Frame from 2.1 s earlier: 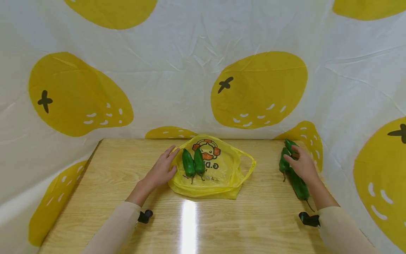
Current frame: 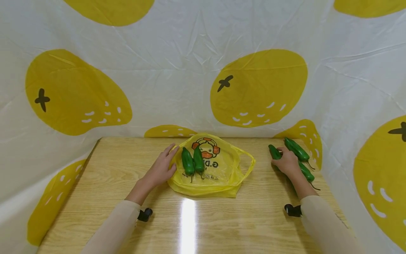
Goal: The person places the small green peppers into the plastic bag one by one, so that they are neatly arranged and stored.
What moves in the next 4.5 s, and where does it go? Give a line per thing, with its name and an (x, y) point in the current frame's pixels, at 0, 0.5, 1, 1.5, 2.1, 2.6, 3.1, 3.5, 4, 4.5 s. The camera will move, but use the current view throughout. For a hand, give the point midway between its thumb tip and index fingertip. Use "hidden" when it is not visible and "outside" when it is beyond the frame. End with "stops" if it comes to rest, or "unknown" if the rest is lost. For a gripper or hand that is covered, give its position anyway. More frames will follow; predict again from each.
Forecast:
small green pepper: (276, 155) (277, 152) (277, 151) (277, 150) (275, 144) (271, 137) (262, 134) (251, 134) (236, 136) (222, 142)
right hand: (280, 154) (282, 152) (282, 148) (282, 145) (279, 142) (276, 134) (267, 131) (255, 131) (239, 133) (225, 139)

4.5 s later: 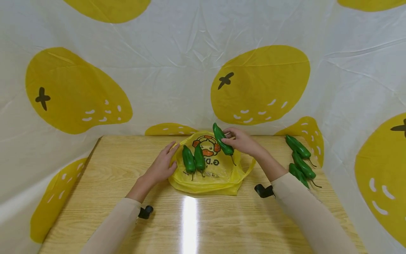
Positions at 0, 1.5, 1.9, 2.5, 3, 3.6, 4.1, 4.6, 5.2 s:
small green pepper: (223, 140) (209, 154) stops
right hand: (225, 137) (213, 155) (215, 155) (214, 157) (215, 158) (217, 156) (218, 150) (230, 145) (258, 145)

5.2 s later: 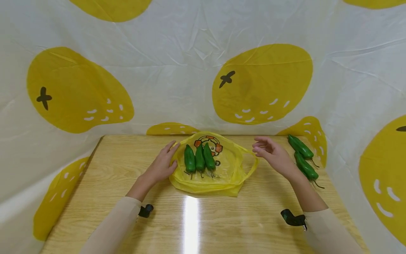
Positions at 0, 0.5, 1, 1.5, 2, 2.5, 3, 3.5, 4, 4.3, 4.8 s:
small green pepper: (302, 180) (302, 180) (302, 180) (302, 180) (300, 180) (296, 179) (295, 179) (295, 177) (296, 175) (295, 173) (292, 169)
right hand: (259, 144) (293, 148) (302, 161) (301, 169) (301, 173) (297, 177) (298, 178) (298, 175) (300, 171) (299, 170) (297, 166)

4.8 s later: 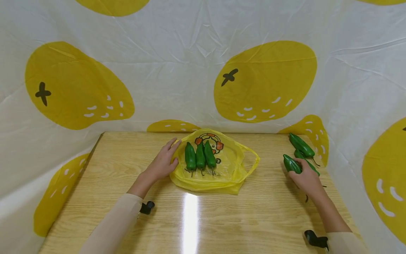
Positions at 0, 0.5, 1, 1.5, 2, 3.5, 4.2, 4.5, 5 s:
small green pepper: (294, 168) (287, 161) (281, 153) (272, 146) (258, 140) (221, 144) (216, 148) (216, 150) (217, 152)
right hand: (298, 165) (290, 156) (285, 148) (276, 140) (261, 134) (223, 140) (218, 144) (219, 145) (220, 147)

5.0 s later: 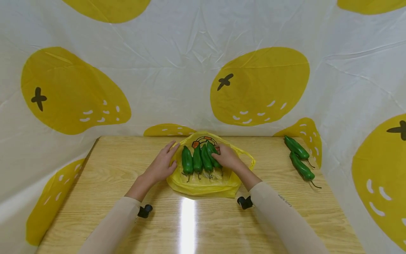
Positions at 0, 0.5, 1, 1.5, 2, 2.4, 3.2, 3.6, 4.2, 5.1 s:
right hand: (217, 151) (219, 153) (218, 153) (217, 154) (218, 155) (219, 156) (219, 156) (219, 154) (242, 149) (297, 153)

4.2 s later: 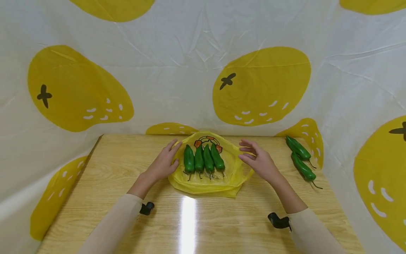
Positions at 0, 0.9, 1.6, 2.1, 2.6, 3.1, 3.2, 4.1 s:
right hand: (244, 148) (299, 154) (304, 160) (306, 162) (304, 163) (301, 166) stops

